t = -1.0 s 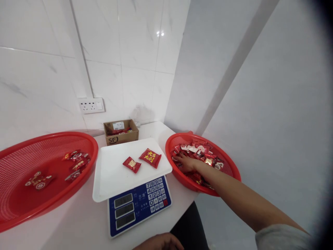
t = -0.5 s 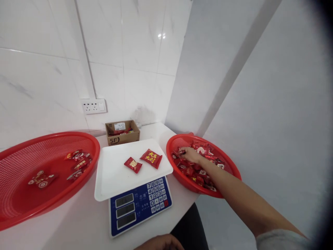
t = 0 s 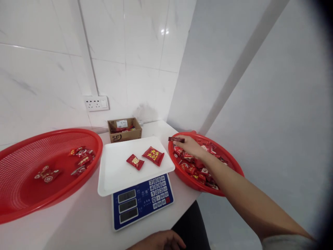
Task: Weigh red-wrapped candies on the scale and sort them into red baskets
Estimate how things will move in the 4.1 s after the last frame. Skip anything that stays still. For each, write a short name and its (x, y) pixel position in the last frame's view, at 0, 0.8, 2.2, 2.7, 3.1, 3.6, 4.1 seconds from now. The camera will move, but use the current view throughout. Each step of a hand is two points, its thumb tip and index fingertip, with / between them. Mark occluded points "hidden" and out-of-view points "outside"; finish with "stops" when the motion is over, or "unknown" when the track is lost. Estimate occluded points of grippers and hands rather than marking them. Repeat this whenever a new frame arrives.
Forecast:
dark red candy packet with white picture: (176, 140) (144, 148) (141, 149) stops
small red and white candy: hidden hidden hidden hidden hidden (179, 151) (149, 148)
right hand: (173, 142)/(171, 141) (143, 147)/(146, 147) (180, 172)/(170, 166) (180, 172)/(171, 163) unknown

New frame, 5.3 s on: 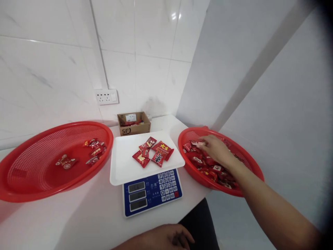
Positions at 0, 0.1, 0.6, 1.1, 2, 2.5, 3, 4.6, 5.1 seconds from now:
red plastic basket: (57, 160) (57, 160) (57, 160) (52, 156) outside stops
left hand: outside/(195, 244) outside/(196, 245) (145, 198)/(148, 188) (61, 178)/(62, 173) unknown
right hand: (198, 144)/(197, 140) (202, 150)/(201, 142) (191, 186)/(188, 180) (186, 183)/(183, 180) (189, 183)/(184, 181) (189, 184)/(184, 182) (187, 185)/(183, 182) stops

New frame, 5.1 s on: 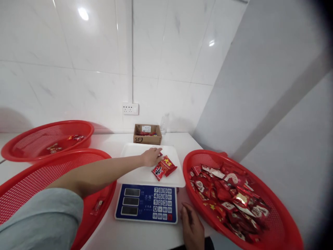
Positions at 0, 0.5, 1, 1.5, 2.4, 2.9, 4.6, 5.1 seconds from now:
large red candy packet with yellow characters: (168, 165) (168, 165) (168, 165) (168, 165) (151, 162) (98, 174) (85, 167) (85, 167)
red candy packet with black and white lettering: (158, 172) (158, 172) (158, 172) (159, 171) hidden hidden (90, 173) (90, 173)
dark red candy packet with white picture: (159, 155) (150, 159) (101, 174) hidden hidden hidden hidden hidden
left hand: (163, 157)/(162, 150) (162, 149)/(155, 154) (123, 164)/(110, 168) (159, 181)/(164, 162) (161, 153)/(155, 153) (111, 167)/(104, 171) unknown

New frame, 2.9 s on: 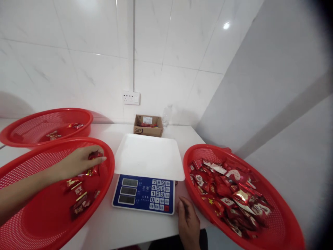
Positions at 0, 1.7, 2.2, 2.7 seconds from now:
red plastic basket: (55, 193) hidden hidden (69, 159)
large red candy packet with yellow characters: (94, 164) (81, 156) stops

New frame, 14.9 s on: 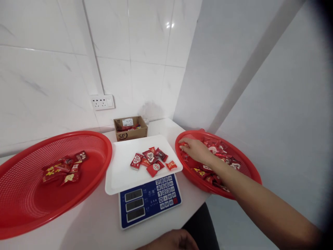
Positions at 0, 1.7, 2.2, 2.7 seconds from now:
red candy packet with white emblem: (137, 161) (130, 164) (132, 167) (132, 167)
dark red candy packet with white heart: (150, 156) (132, 155) (133, 158) (133, 158)
small orange-red candy: (152, 150) (136, 149) stops
red candy packet with round logo: (156, 167) (147, 177) (151, 172) (151, 172)
right hand: (182, 146)/(179, 144) (131, 172)/(126, 162) (176, 191)/(173, 192) (183, 192)/(188, 202)

